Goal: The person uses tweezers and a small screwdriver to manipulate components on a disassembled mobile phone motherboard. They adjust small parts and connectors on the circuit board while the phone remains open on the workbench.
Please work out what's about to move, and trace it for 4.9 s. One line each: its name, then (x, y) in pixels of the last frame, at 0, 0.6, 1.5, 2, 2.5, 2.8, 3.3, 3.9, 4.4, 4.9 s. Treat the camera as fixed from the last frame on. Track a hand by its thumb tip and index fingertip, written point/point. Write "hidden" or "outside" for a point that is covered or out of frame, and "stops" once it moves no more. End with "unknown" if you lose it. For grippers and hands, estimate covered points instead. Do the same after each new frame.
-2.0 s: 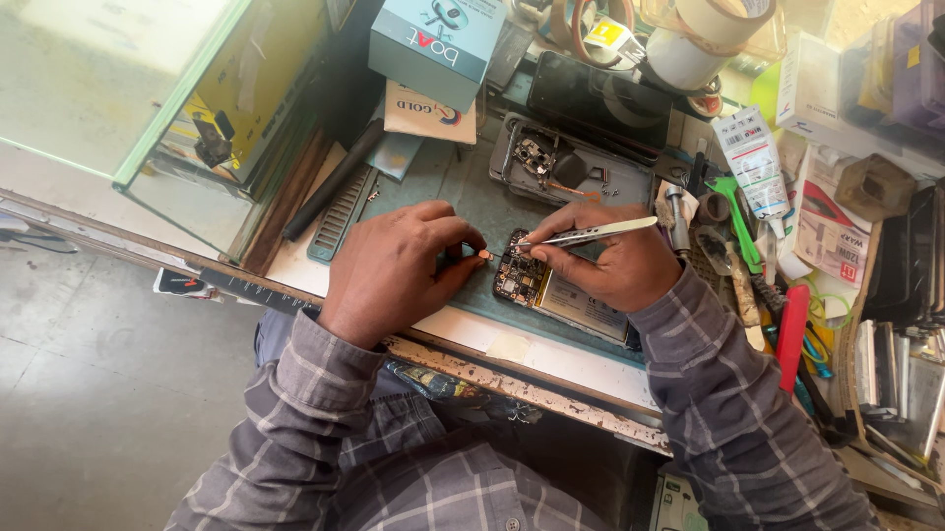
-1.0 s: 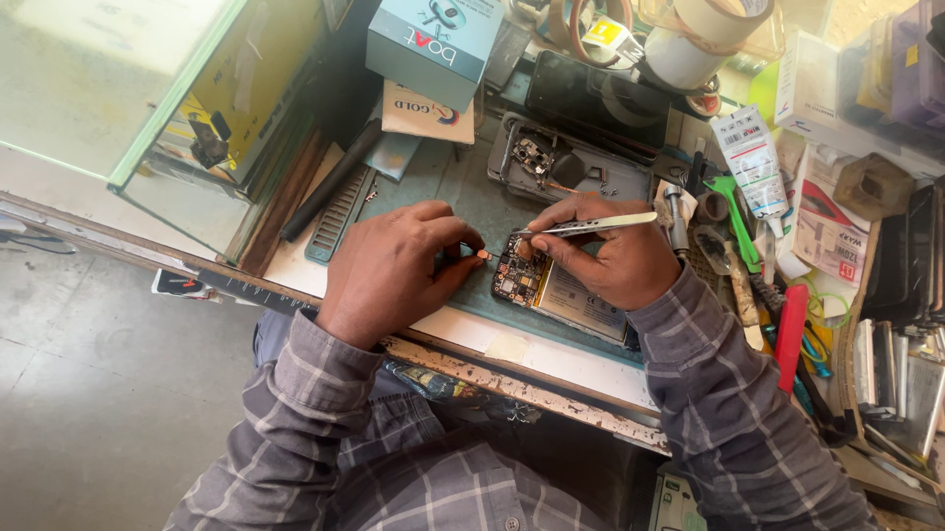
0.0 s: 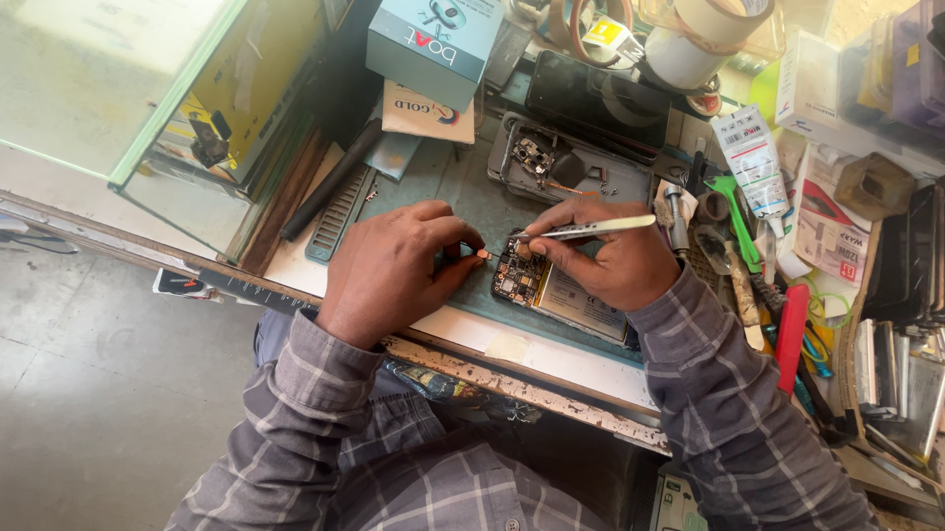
right hand: (538, 245)/(535, 229) (536, 261)/(533, 248) stops

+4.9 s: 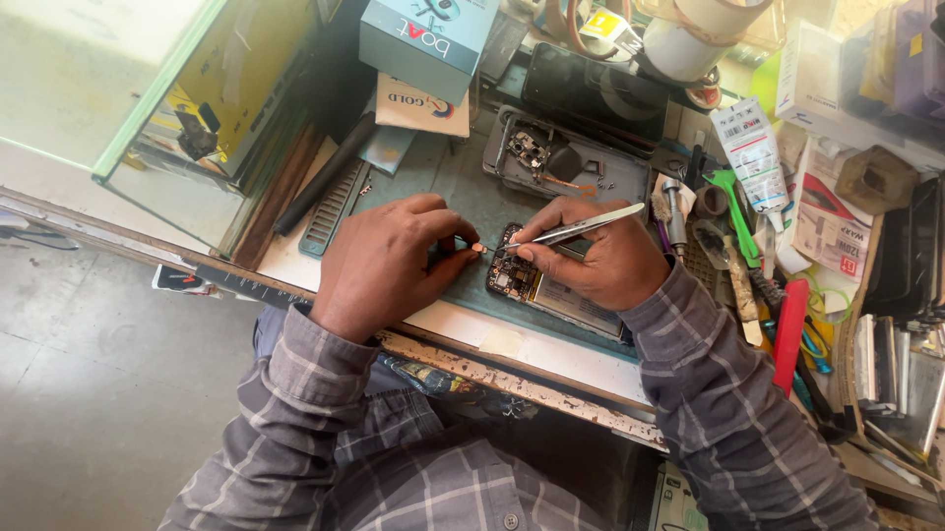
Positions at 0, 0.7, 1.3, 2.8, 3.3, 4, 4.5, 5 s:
metal tweezers: (573, 229) (572, 227) (571, 227) (571, 230) (571, 230) (559, 240) (538, 282) (554, 274)
left hand: (472, 255)/(466, 241) (469, 255)/(466, 242) (471, 253)/(464, 242) (469, 254)/(464, 243) (470, 255)/(463, 244) (475, 258)/(471, 248) (480, 278)/(477, 265) (476, 272)/(475, 257)
right hand: (525, 255)/(524, 241) (526, 255)/(525, 241) (524, 256)/(522, 244) (524, 260)/(521, 245) (524, 257)/(526, 245) (535, 238)/(534, 230) (502, 283)/(504, 264) (519, 274)/(519, 260)

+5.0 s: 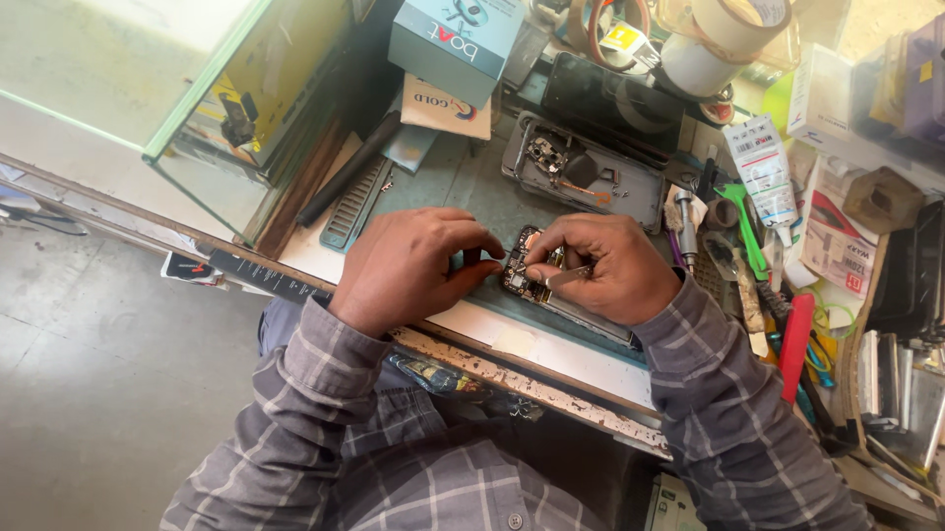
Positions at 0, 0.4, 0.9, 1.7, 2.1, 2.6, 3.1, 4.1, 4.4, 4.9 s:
metal tweezers: (569, 276) (551, 288) (543, 285) (573, 258) (564, 269) (565, 277) (565, 295) (614, 199) (625, 209) (700, 199)
left hand: (494, 270)/(493, 255) (492, 268)/(492, 253) (490, 266)/(492, 251) (498, 292)/(500, 282) (495, 297)/(504, 287) (499, 291)/(501, 280) (495, 294)/(501, 286) (499, 275)/(490, 262) (499, 270)/(490, 258) (505, 292)/(489, 259)
right hand: (534, 274)/(535, 260) (540, 281)/(532, 267) (526, 284)/(523, 263) (556, 235)/(545, 227) (542, 246)/(538, 239) (545, 252)/(539, 247) (546, 281)/(532, 268) (613, 193)/(599, 193) (604, 204)/(595, 202) (714, 152)/(637, 199)

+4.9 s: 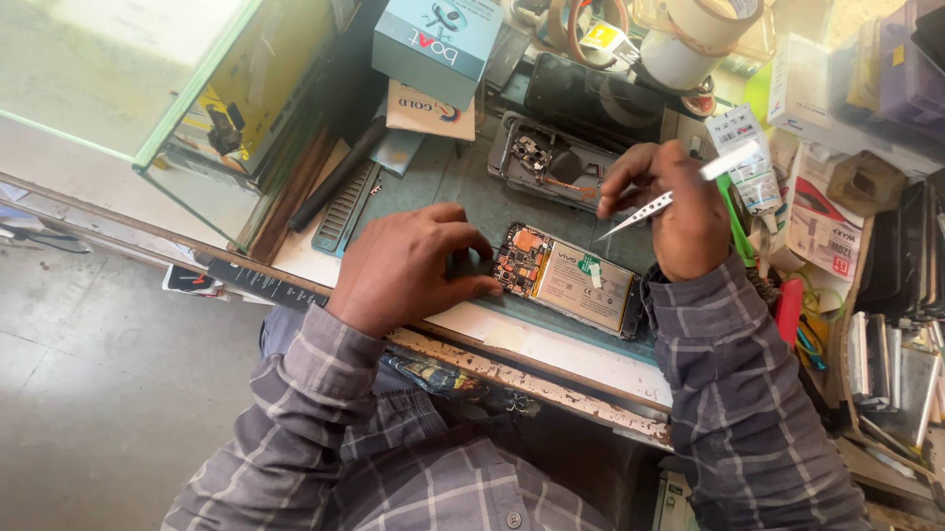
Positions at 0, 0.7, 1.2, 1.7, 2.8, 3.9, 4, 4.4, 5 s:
metal tweezers: (676, 192) (623, 196) (684, 152) (660, 176) (797, 162) (763, 153) (739, 155) (730, 155) (614, 225)
left hand: (495, 289)/(479, 259) (474, 201)/(458, 191) (522, 170)/(486, 154) (504, 140)/(469, 134) (493, 134)/(461, 127) (489, 130)/(455, 124) stops
right hand: (686, 146)/(618, 195) (584, 201)/(576, 184) (664, 163)/(646, 166) (630, 179)/(623, 160) (819, 119)/(777, 169) (728, 155)/(726, 179) (699, 166)/(692, 178) (696, 159)/(691, 184) (577, 249)/(575, 230)

